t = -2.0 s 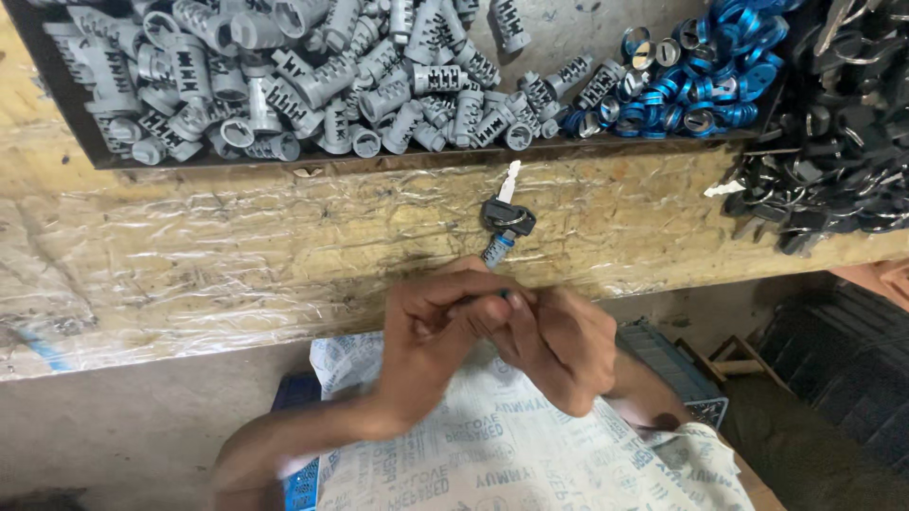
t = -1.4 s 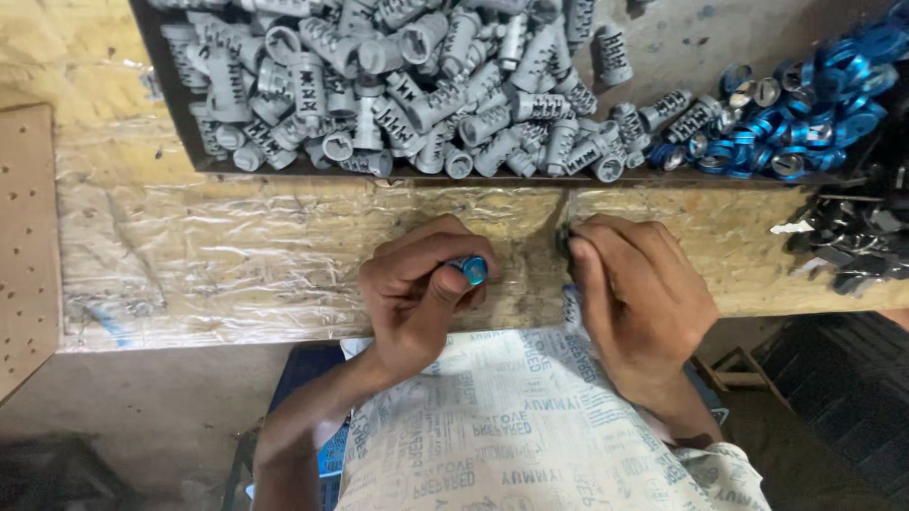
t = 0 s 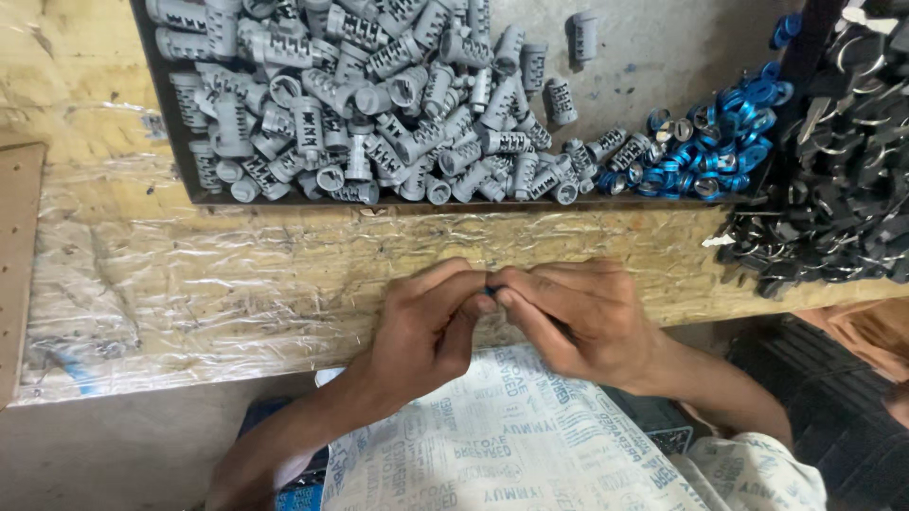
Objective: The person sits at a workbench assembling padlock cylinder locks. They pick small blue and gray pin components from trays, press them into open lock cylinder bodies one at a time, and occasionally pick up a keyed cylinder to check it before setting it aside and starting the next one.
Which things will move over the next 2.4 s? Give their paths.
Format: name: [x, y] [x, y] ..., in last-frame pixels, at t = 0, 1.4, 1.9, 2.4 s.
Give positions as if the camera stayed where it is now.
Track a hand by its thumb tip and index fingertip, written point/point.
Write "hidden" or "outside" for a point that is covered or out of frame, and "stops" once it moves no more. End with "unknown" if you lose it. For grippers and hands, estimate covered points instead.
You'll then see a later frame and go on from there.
left hand: [479, 300]/[491, 291] [513, 291]/[524, 289] [497, 261]/[497, 257] [488, 266]/[488, 269]
right hand: [518, 304]/[507, 284] [566, 281]/[553, 261] unknown

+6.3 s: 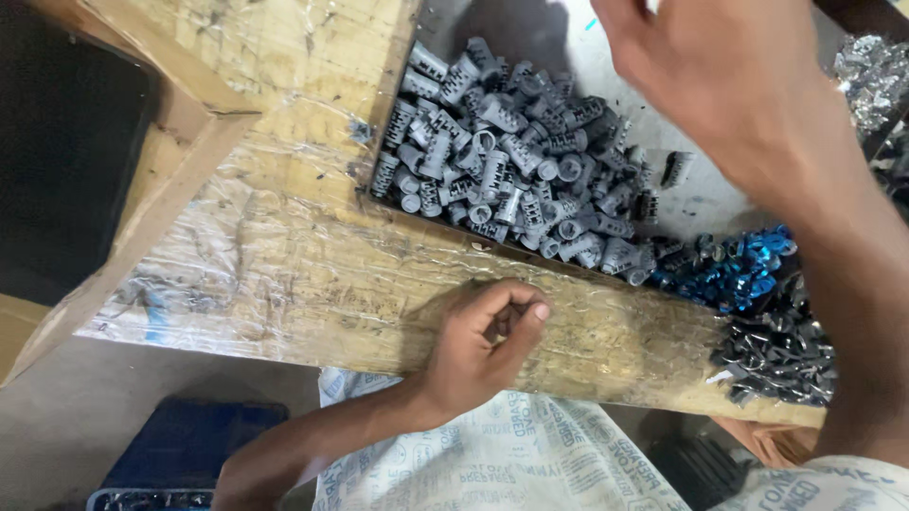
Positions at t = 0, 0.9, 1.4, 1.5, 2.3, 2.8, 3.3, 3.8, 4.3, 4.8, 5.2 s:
gray lock cylinder: hidden hidden hidden hidden [587, 358] [559, 345] [544, 349] [533, 352] [539, 344] [547, 349] [545, 337]
left hand: [541, 314]/[543, 315] [545, 337]/[560, 334] [551, 334]/[556, 338] [551, 329]/[557, 334] [571, 342]/[574, 357] [551, 339]/[546, 353] [540, 344]/[528, 346] [550, 368]/[537, 343] [523, 340]/[541, 331] [538, 345]/[540, 350] [536, 334]/[546, 325]

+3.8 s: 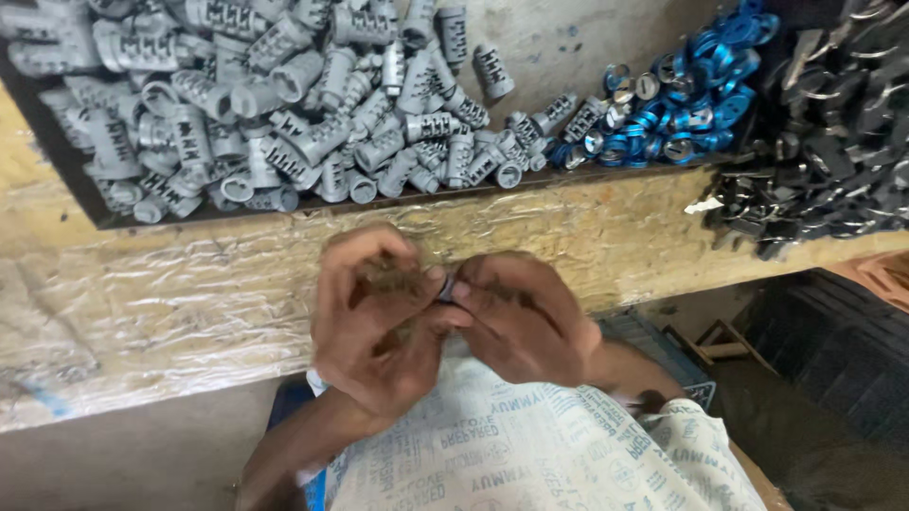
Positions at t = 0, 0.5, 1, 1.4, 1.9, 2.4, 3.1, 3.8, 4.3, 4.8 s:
gray lock cylinder: [446, 288] [464, 271] [474, 272] [462, 262] [472, 318] [510, 327] [473, 301] [455, 308] [492, 266] [480, 254]
blue cylinder cap: hidden hidden [624, 1] outside [478, 313] [517, 327] [482, 303] [460, 307] [475, 282] [491, 255]
black-headed keys on a ring: hidden hidden hidden hidden hidden hidden [579, 281] [491, 286] [551, 259] [507, 249]
left hand: [465, 301]/[438, 279] [450, 271]/[459, 257] [466, 272]/[468, 277] [455, 263]/[459, 249] [458, 309]/[462, 300] [515, 326]/[535, 319] [473, 298]/[477, 289] [448, 308]/[460, 282] [495, 294]/[520, 256] [470, 274]/[456, 253]
right hand: [454, 291]/[470, 277] [812, 8]/outside [631, 23]/outside [637, 20]/outside [486, 320]/[497, 302] [496, 332]/[523, 327] [565, 292]/[584, 271] [506, 304]/[519, 297] [667, 133]/[653, 153] outside

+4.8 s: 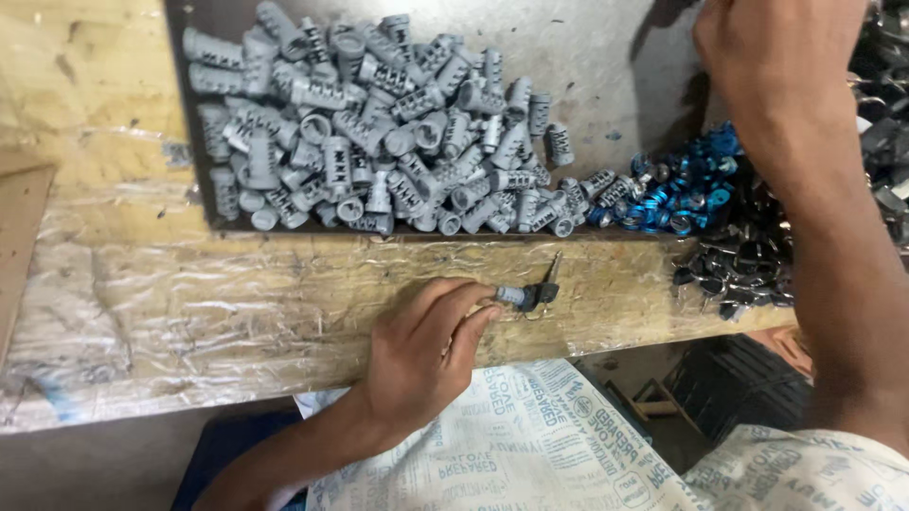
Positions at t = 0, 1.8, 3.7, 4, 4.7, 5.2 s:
left hand: [494, 312]/[486, 292] [476, 279]/[475, 270] [481, 331]/[472, 328] [443, 272]/[437, 275] [444, 293]/[439, 296] [469, 344]/[485, 338]
right hand: [737, 14]/[738, 23] outside [570, 281]/[565, 271] unknown

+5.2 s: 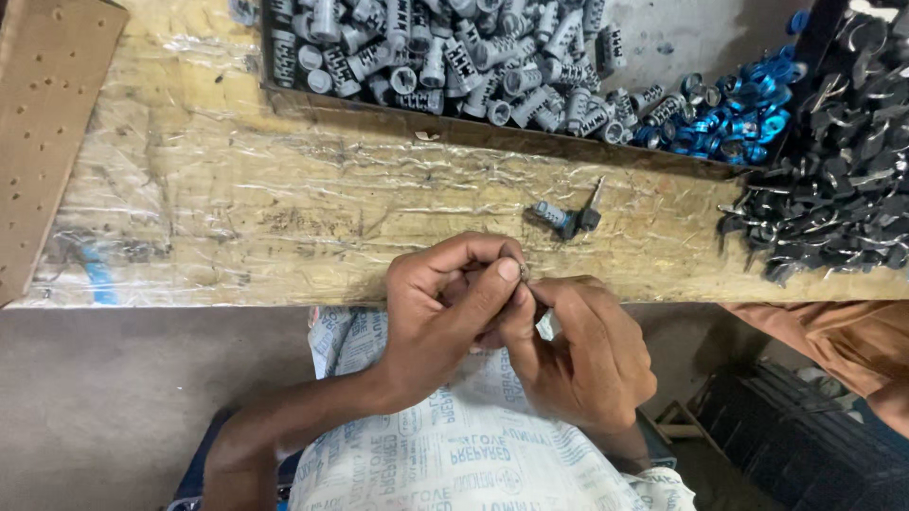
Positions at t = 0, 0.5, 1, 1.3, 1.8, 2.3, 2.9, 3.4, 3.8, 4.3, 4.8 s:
gray lock cylinder: hidden hidden hidden hidden [645, 126] [569, 240] [577, 227] [517, 233] [498, 215] [508, 225] [554, 295]
blue cylinder cap: hidden hidden [805, 17] [805, 17] [805, 17] [805, 17] [805, 17] [794, 30] [758, 35] [717, 42] [564, 289]
left hand: [506, 269]/[522, 268] [515, 280]/[523, 271] [533, 278]/[544, 273] [531, 249]/[537, 260] [552, 199]/[560, 226] [563, 218]/[561, 234] [593, 235]/[579, 214] [512, 229]/[515, 219] [495, 212]/[496, 197] [510, 220]/[510, 203] [550, 293]/[546, 284]
right hand: [527, 272]/[545, 273] [537, 285]/[550, 280] [559, 285]/[572, 271] [664, 62]/[676, 40] [638, 112]/[664, 78] [568, 249]/[587, 216] [556, 253]/[584, 226] [766, 63]/[792, 45] [749, 66]/[767, 79] [731, 64]/[744, 35] [555, 305]/[574, 284]

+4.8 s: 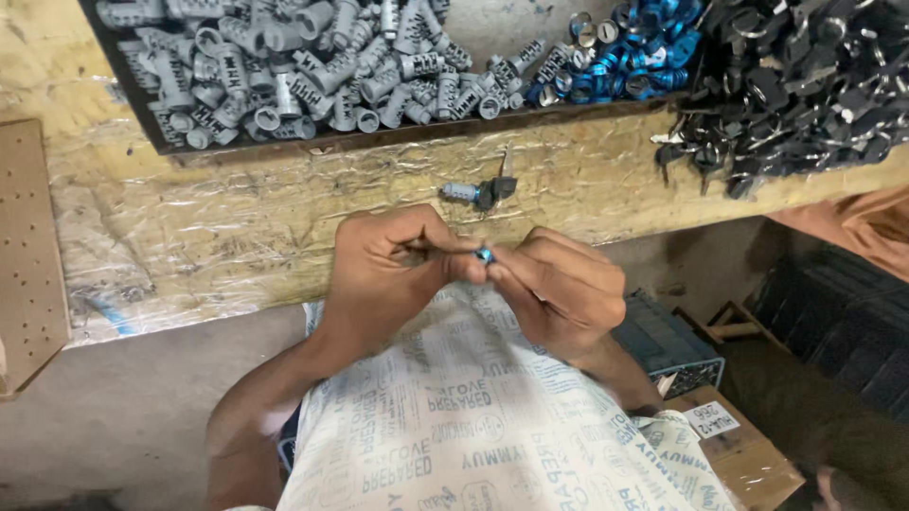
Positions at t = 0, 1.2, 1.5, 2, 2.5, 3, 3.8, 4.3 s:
gray lock cylinder: [457, 192] [457, 192] [473, 232] hidden hidden hidden hidden hidden
blue cylinder cap: [474, 194] [474, 194] [485, 232] hidden hidden hidden hidden hidden
black-headed keys on a ring: [498, 189] [491, 196] [511, 222] [480, 259] hidden hidden hidden hidden
gray lock cylinder: [480, 261] [401, 221] [403, 213] [423, 227] [442, 240] hidden hidden hidden
blue cylinder cap: [484, 255] [414, 221] [417, 213] [436, 226] [442, 236] hidden hidden hidden
left hand: [477, 259]/[471, 253] [421, 225]/[417, 211] [425, 223]/[426, 205] [442, 242]/[443, 220] [423, 245]/[451, 230] [333, 159]/[350, 162] [478, 197]/[482, 211] [432, 193]/[436, 184]
right hand: [490, 266]/[497, 248] [476, 214]/[504, 174] [520, 209]/[510, 193] [492, 250]/[485, 249] [470, 235]/[458, 228] outside [515, 185]/[497, 178] unknown

